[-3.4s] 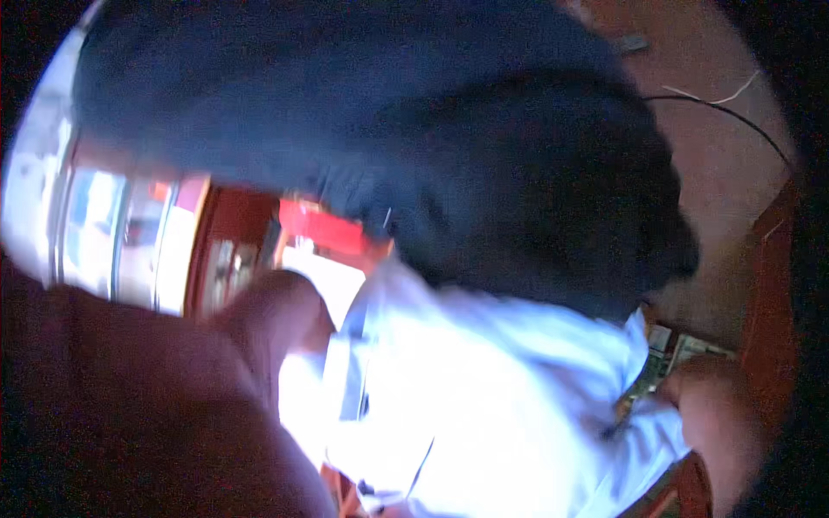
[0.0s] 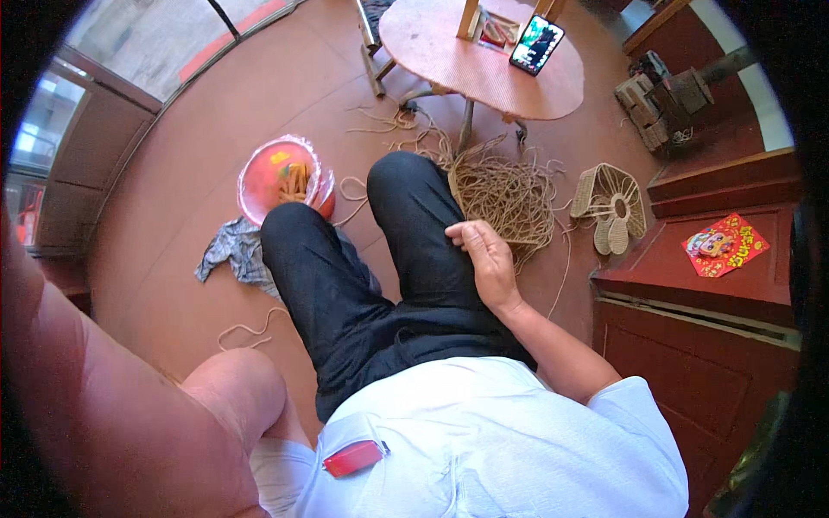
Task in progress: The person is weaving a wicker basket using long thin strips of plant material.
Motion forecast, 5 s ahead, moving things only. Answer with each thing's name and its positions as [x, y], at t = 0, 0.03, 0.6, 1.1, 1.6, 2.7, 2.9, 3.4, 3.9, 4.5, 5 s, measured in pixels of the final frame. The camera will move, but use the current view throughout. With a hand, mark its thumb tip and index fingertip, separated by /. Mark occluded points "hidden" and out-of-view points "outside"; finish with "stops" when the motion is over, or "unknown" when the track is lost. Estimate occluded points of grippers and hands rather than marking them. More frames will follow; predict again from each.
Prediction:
half-woven wicker basket: [492, 201] [492, 201] [492, 201] [492, 201] [469, 205] [526, 222] [499, 215] [371, 164] [254, 116] [307, 162] [351, 238]
long weaving strand: [253, 332] [253, 332] [253, 332] [253, 332] [253, 332] [253, 332] [253, 332] [284, 175] [238, 196] [203, 215] [306, 277]
right hand: [466, 227]/[449, 234] [465, 227]/[447, 234] [461, 226]/[441, 236] [476, 217]/[468, 226] [456, 222]/[462, 213] [538, 254]/[532, 244] [520, 264]/[512, 248] [409, 244]/[427, 241] [281, 139]/[294, 134] [338, 167]/[322, 163] [382, 259]/[369, 254]

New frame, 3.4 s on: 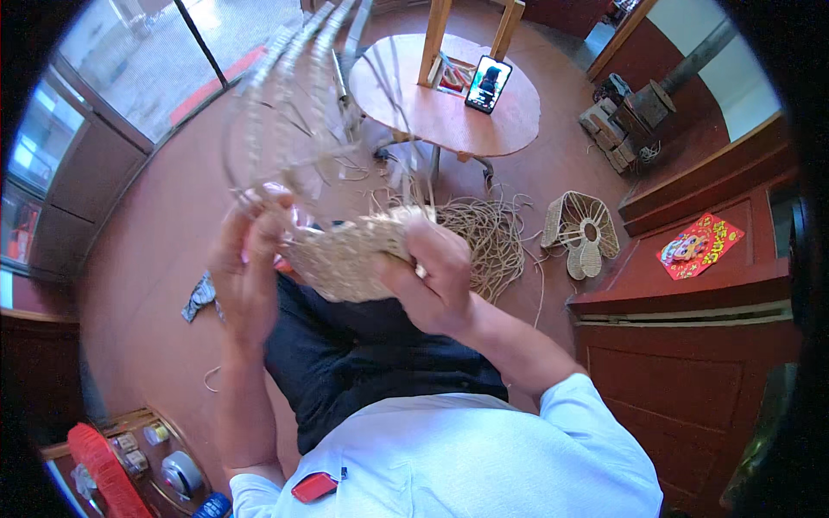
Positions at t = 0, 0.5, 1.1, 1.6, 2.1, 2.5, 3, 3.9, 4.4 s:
half-woven wicker basket: [339, 188] [238, 147] [290, 194] [334, 266] [329, 266] [330, 257] [332, 254] stops
long weaving strand: [266, 207] [223, 229] [190, 248] [288, 311] [299, 298] [314, 299] [322, 286] [300, 289] [313, 286]
left hand: [266, 216]/[272, 194] [185, 166]/[198, 152] [160, 230]/[174, 230] [278, 300]/[284, 292] [282, 305]/[278, 298] [291, 315]/[290, 310] [299, 298]/[312, 296] [295, 293]/[292, 285] [295, 290]/[302, 285]
right hand: [374, 257]/[391, 254] [260, 165]/[272, 162] [312, 194]/[298, 192] [357, 284]/[345, 281] [328, 283]/[314, 271] [312, 292]/[304, 286] stops

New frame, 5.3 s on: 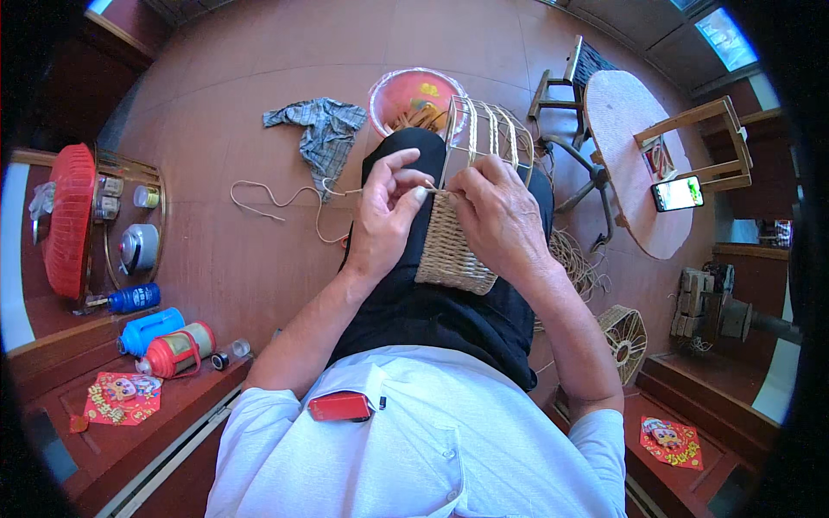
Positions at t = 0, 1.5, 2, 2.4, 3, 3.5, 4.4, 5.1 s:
long weaving strand: [414, 189] [367, 273] [369, 299] [446, 300] [459, 298] [456, 297] [463, 298] [453, 296]
left hand: [424, 192]/[422, 157] [156, 199]/[158, 201] [167, 209]/[166, 207] [431, 204]/[428, 194] [432, 194]/[432, 198] [422, 191]/[429, 195] [462, 213]/[475, 201] [420, 199]/[419, 186]
right hand: [456, 198]/[460, 187] [691, 305]/[684, 311] [617, 374]/[623, 372] [569, 254]/[568, 247] [512, 212]/[518, 212] [524, 207]/[520, 216] stops

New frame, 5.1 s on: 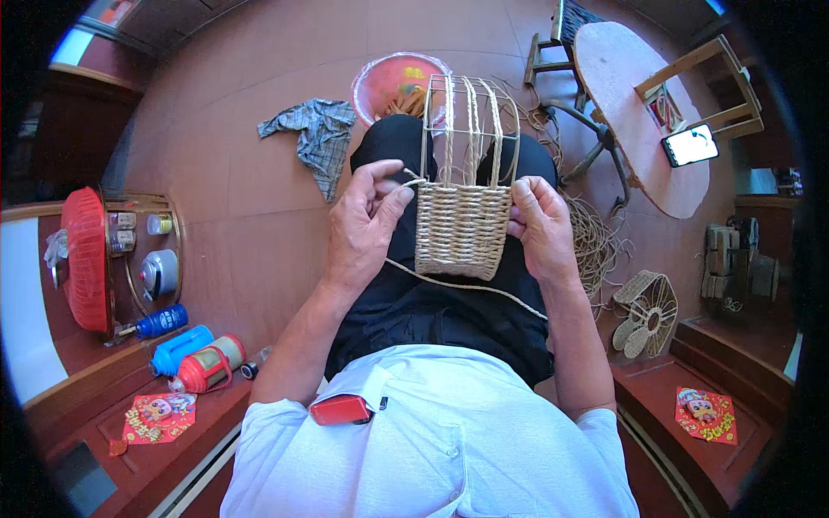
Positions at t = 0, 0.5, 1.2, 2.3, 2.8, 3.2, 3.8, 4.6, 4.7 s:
half-woven wicker basket: [466, 183] [469, 182] [464, 182] [439, 169] [469, 181] [449, 180] [448, 181] [450, 182] [463, 180]
long weaving strand: [453, 286] [451, 284] [468, 287] [430, 281] [507, 174] [501, 130] [487, 94] [545, 97] [558, 83]
left hand: [404, 190]/[403, 176] [418, 186]/[423, 185] [416, 183]/[426, 176] [404, 190]/[396, 168] [444, 198]/[450, 188] [437, 196]/[435, 189] [441, 189]/[442, 182] [446, 187]/[445, 182] [459, 180]/[456, 177]
right hand: [519, 182]/[514, 190] [522, 189]/[520, 198] [518, 190]/[517, 197] [451, 210]/[459, 206] [548, 175]/[566, 184] [514, 114]/[512, 117] [524, 118]/[509, 69] [603, 120]/[606, 105] [598, 121]/[606, 101]

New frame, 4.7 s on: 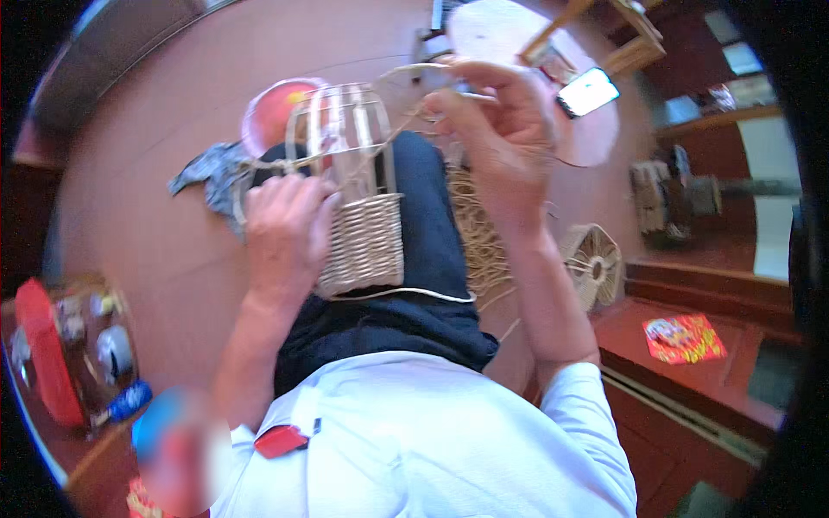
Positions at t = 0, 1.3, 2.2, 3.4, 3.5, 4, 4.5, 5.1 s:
long weaving strand: [395, 78] [272, 186] [271, 278] [398, 174] [400, 174] [405, 165] [408, 150] [391, 107]
left hand: [330, 198]/[326, 196] [340, 210]/[340, 199] [176, 217]/[182, 192] [339, 214]/[340, 198] [339, 216]/[341, 199] [360, 226]/[381, 194] [353, 229]/[380, 191] [366, 219]/[387, 185]
right hand: [436, 101]/[442, 79] [363, 188]/[343, 115] [401, 181]/[396, 160] [435, 177]/[441, 166] [436, 175]/[442, 164] [448, 159]/[455, 149] [456, 132]/[458, 128] [427, 143]/[428, 134]

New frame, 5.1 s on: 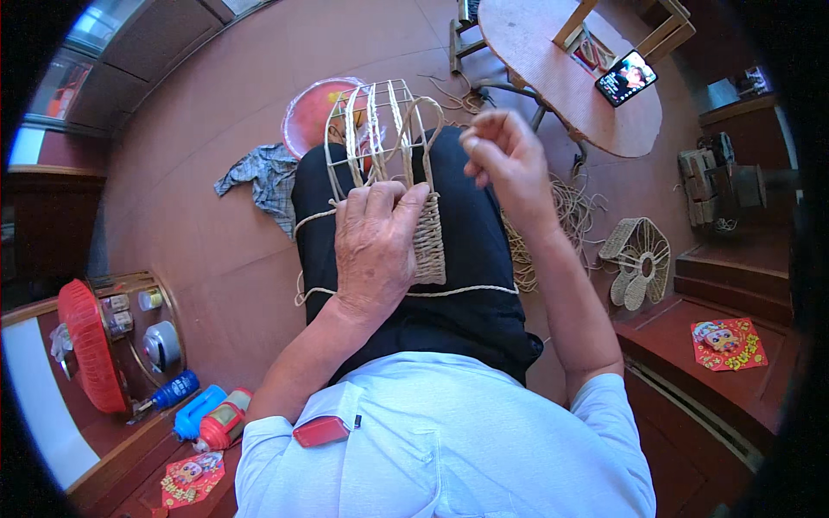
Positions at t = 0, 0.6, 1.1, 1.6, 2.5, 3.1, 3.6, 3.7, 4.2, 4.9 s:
half-woven wicker basket: [387, 185] [385, 179] [378, 181] [380, 186] [364, 183] [376, 183] [375, 183] [376, 183] [372, 180] [381, 173]
long weaving strand: [421, 104] [417, 142] [419, 150] [443, 171] [515, 192] [409, 176] [530, 199] [509, 189] [390, 185] [517, 200]
left hand: [403, 219]/[424, 185] [396, 214]/[415, 192] [393, 217]/[412, 196] [401, 207]/[411, 186] [424, 207]/[426, 189] [426, 223]/[433, 184] [427, 224]/[433, 188] [430, 223]/[435, 186] [420, 225]/[427, 189] [419, 206]/[428, 187]
right hand: [463, 139]/[464, 129] [431, 188]/[432, 170] [424, 185]/[433, 172] [470, 180]/[471, 162] [652, 220]/[652, 226] [451, 182]/[444, 167] [649, 224]/[650, 226] [641, 222]/[646, 218] [433, 190]/[426, 175] [616, 226]/[616, 226]

